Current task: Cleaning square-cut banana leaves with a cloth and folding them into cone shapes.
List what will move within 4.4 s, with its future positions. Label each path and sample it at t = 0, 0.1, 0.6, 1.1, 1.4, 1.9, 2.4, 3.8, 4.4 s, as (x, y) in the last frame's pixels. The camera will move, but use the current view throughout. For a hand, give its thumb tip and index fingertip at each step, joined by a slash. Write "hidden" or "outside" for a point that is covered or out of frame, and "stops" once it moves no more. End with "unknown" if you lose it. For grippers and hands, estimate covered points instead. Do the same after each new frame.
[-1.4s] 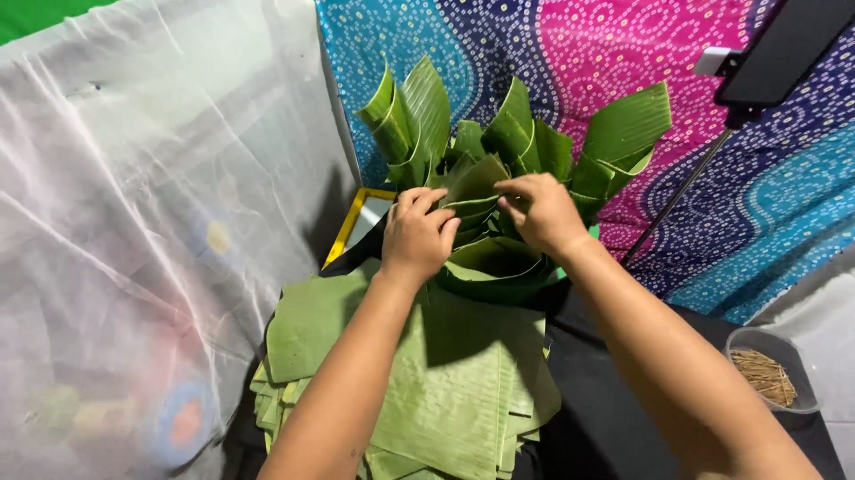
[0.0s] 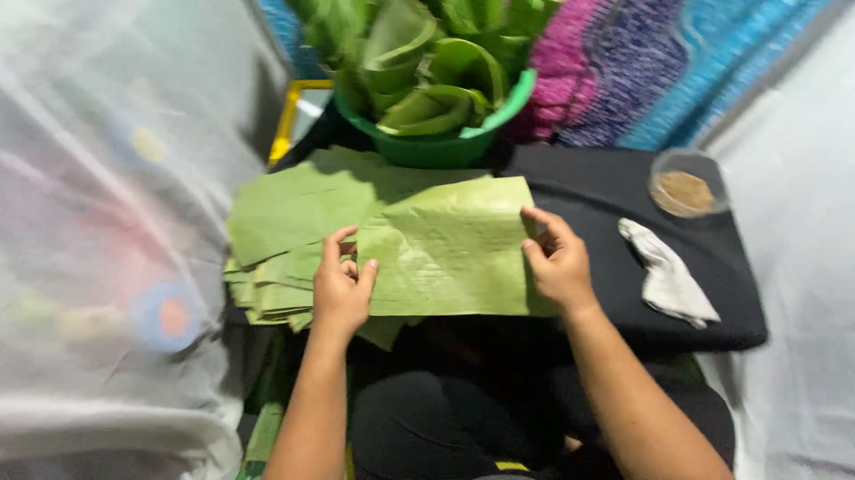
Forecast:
square-cut banana leaf: (452, 249) (495, 252) (595, 277) (595, 269) stops
white wiping cloth: (669, 277) (669, 277) (669, 278) (695, 253) (562, 299) (669, 295) (542, 285) (637, 258) (570, 240)
left hand: (370, 266)/(353, 228) (418, 276)/(419, 245) (523, 294)/(521, 261) (530, 293)/(531, 261) (536, 302)/(525, 266) (540, 304)/(530, 261) (521, 307)/(513, 270) (534, 304)/(522, 271) (532, 302)/(519, 269)
right hand: (530, 248)/(526, 214) (577, 255)/(576, 216) (659, 290)/(665, 267) (697, 287)/(691, 263) (539, 295)/(528, 266) (675, 286)/(660, 267) (539, 280)/(522, 260) (637, 251)/(630, 240) (553, 242)/(559, 224)

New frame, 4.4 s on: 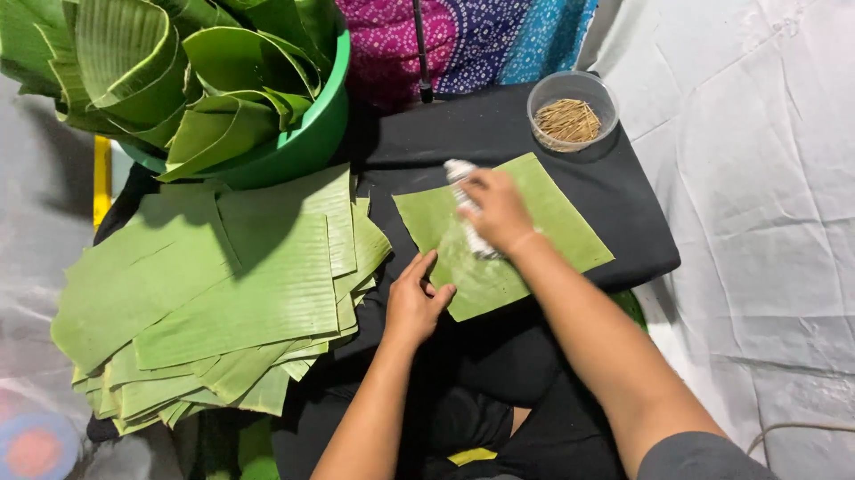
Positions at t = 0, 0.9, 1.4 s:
white wiping cloth: (470, 209) (590, 226) (627, 226)
right hand: (460, 211)/(461, 189) (600, 216)/(579, 204) (569, 233)/(571, 211)

